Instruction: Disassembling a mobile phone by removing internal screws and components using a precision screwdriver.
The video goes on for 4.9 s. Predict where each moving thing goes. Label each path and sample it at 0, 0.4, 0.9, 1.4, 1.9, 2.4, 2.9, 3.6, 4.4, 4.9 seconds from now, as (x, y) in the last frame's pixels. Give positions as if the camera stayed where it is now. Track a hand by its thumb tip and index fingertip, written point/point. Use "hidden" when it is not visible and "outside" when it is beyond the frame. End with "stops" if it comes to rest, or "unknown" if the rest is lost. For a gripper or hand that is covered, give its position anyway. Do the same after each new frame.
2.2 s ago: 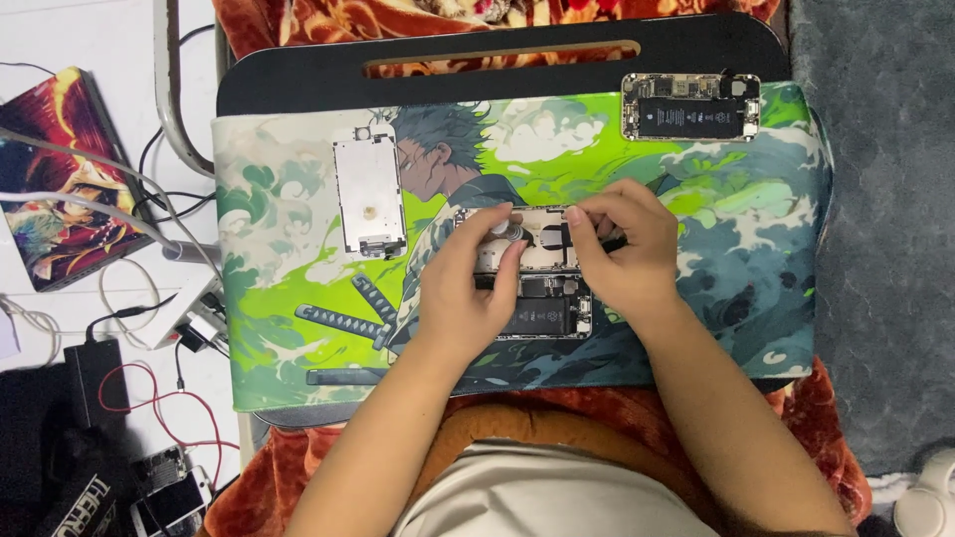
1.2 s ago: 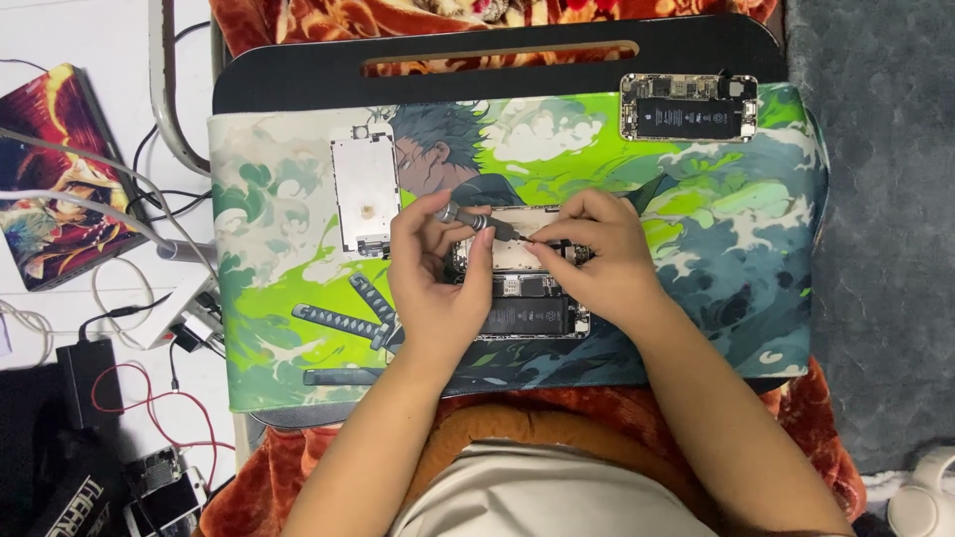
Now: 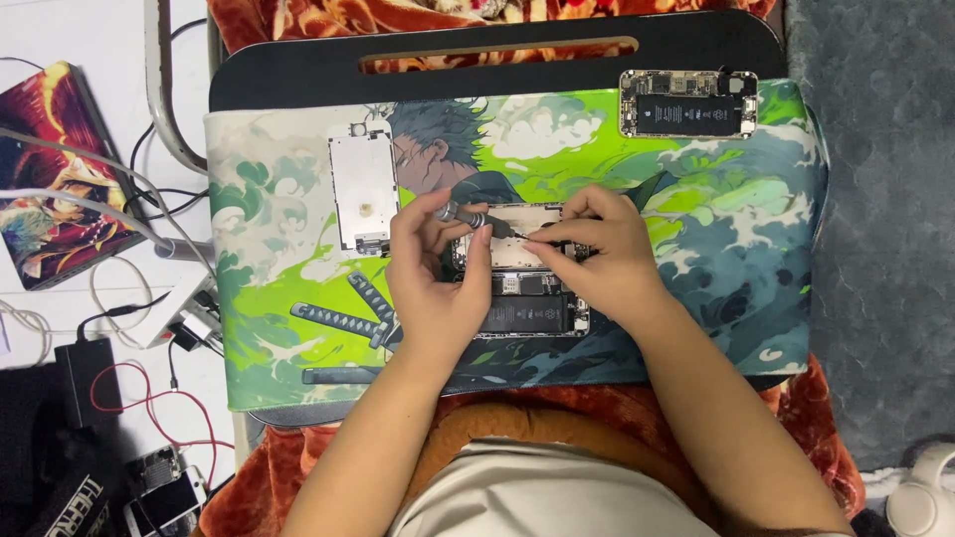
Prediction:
silver and black precision screwdriver: (479, 221) (474, 220) (481, 221) (485, 229) (569, 277) stops
left hand: (480, 227)/(445, 193) (477, 228)/(442, 195) (483, 230)/(451, 196) (494, 239)/(459, 202) (586, 288)/(586, 255) (584, 282)/(588, 250) (587, 286)/(594, 253) (582, 289)/(576, 250) (581, 284)/(574, 250) (583, 285)/(586, 251)
right hand: (537, 238)/(534, 238) (536, 245)/(533, 239) (536, 242)/(534, 245) (607, 254)/(605, 253) (573, 345)/(603, 298) (575, 341)/(600, 299) (576, 337)/(600, 300) (600, 308)/(601, 307) (585, 331)/(600, 295) (576, 338)/(600, 304)

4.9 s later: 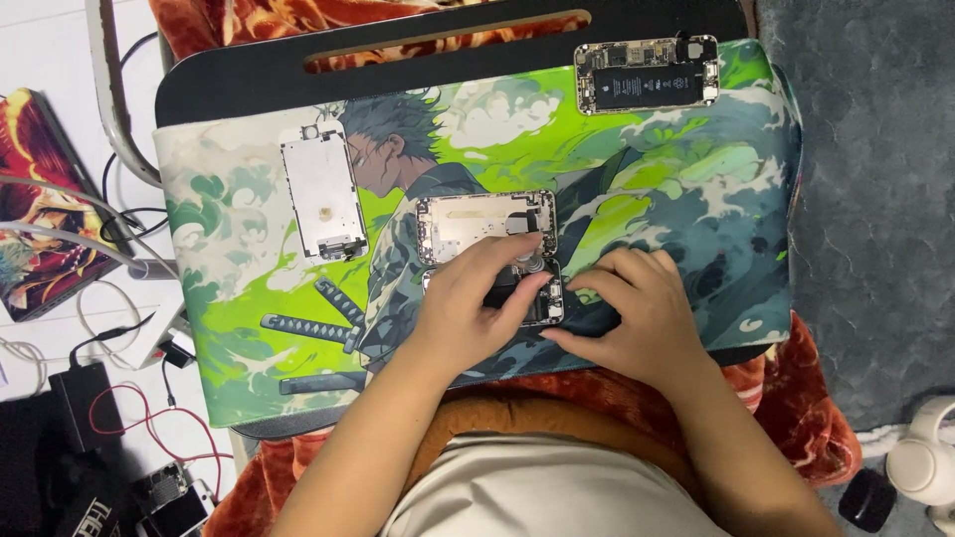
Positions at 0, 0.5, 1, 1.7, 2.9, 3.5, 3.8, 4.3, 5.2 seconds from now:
silver and black precision screwdriver: (528, 264) (528, 263) hidden hidden (529, 277) (445, 225) (456, 222) (451, 224) hidden
left hand: (545, 272)/(542, 238) (546, 271)/(543, 236) (552, 284)/(568, 255) (575, 287)/(582, 296) (540, 280)/(553, 270) (446, 228)/(435, 204) (462, 223)/(456, 200) (452, 228)/(436, 204) (532, 290)/(563, 272)
right hand: (549, 325)/(570, 289) (548, 322)/(567, 289) (549, 320)/(570, 290) (553, 317)/(581, 294) (549, 317)/(571, 291) (545, 321)/(564, 290) (545, 322)/(565, 291) (550, 311)/(566, 280) (548, 281)/(544, 286)

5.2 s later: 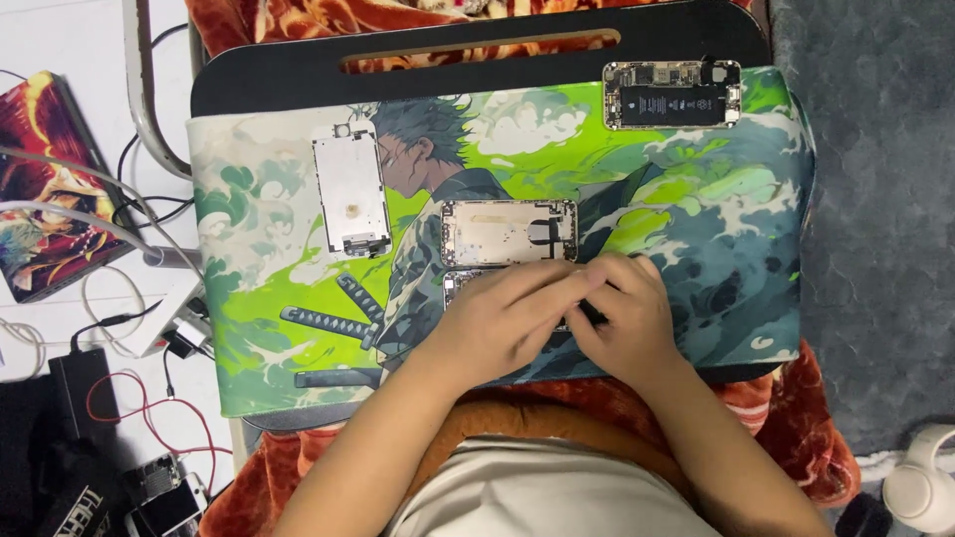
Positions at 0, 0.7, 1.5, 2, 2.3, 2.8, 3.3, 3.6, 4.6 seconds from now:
silver and black precision screwdriver: hidden hidden (489, 233) (553, 284) (561, 284) (564, 285) hidden hidden hidden
left hand: (560, 293)/(595, 276) (553, 296)/(601, 286) (503, 252)/(456, 192) (568, 301)/(571, 254) (570, 298)/(577, 254) (568, 304)/(581, 265) (596, 322)/(620, 297) (595, 318)/(619, 331) (625, 331)/(578, 338)
right hand: (568, 287)/(564, 291) (569, 288)/(567, 302) (586, 300)/(582, 276) (562, 331)/(590, 293) (565, 330)/(588, 295) (565, 327)/(590, 294) (572, 321)/(594, 298) stops

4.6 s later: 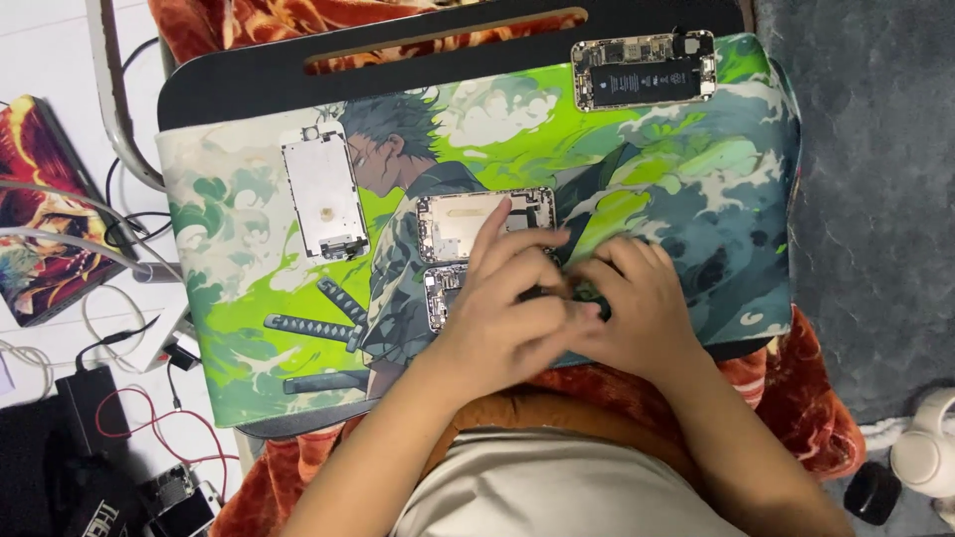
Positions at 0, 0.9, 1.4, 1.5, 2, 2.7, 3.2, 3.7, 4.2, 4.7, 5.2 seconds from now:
silver and black precision screwdriver: hidden hidden (513, 250) (417, 203) (458, 207) (454, 211) (463, 216) (457, 218) (484, 234) (497, 239) (547, 227)
left hand: (597, 318)/(551, 328) (570, 302)/(582, 320) (512, 267)/(504, 222) (432, 216)/(375, 148) (467, 225)/(445, 173) (461, 229)/(427, 176) (464, 237)/(447, 186) (468, 237)/(439, 185) (487, 246)/(485, 201) (497, 255)/(498, 206) (842, 490)/(818, 467)
right hand: (557, 306)/(576, 281) (555, 305)/(571, 280) (548, 315)/(569, 283) (547, 317)/(568, 284) (544, 318)/(567, 286) (546, 316)/(567, 279) (503, 244)/(500, 236) (501, 244)/(500, 236) (509, 239)/(509, 243) (511, 240)/(510, 252) (507, 234)/(519, 249)

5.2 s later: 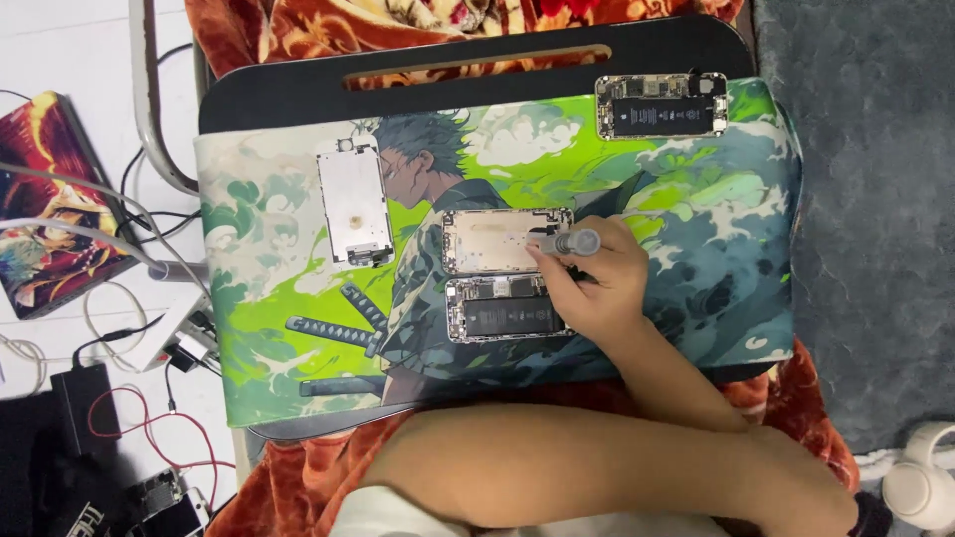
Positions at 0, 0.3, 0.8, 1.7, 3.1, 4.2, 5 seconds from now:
silver and black precision screwdriver: (571, 242) (563, 246) (565, 245) (564, 247) (557, 256) (504, 237) (499, 236)
left hand: (845, 508)/(820, 487) (825, 514)/(818, 508) (830, 289)/(856, 291) (821, 340)/(846, 324) (571, 266)/(564, 205) (520, 254)/(488, 202) (514, 252)/(478, 198)
right hand: (532, 247)/(543, 261) (530, 249)/(542, 260) (534, 245)/(547, 264) (534, 248)/(536, 252) (548, 260)/(548, 274) (537, 256)/(540, 257) (537, 257)/(537, 257)

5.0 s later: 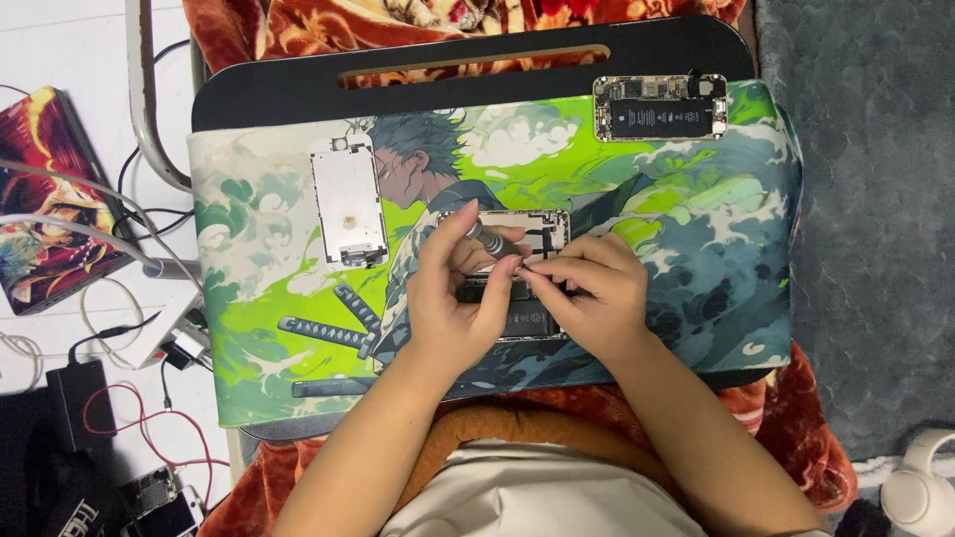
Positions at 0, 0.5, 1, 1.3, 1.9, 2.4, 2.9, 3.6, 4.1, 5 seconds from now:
silver and black precision screwdriver: (491, 242) (487, 241) (491, 249) (515, 246) (518, 245) (515, 245) (517, 245) hidden hidden hidden
left hand: (506, 258)/(470, 204) (502, 256)/(462, 203) (508, 263)/(480, 215) (530, 264)/(513, 213) (530, 262)/(518, 211) (527, 266)/(513, 219) (529, 264)/(515, 217) (551, 285)/(561, 293) (540, 285)/(564, 286) (547, 277)/(557, 276)
right hand: (531, 262)/(530, 263) (528, 270)/(535, 252) (558, 346)/(579, 280) (552, 338)/(580, 285) stops

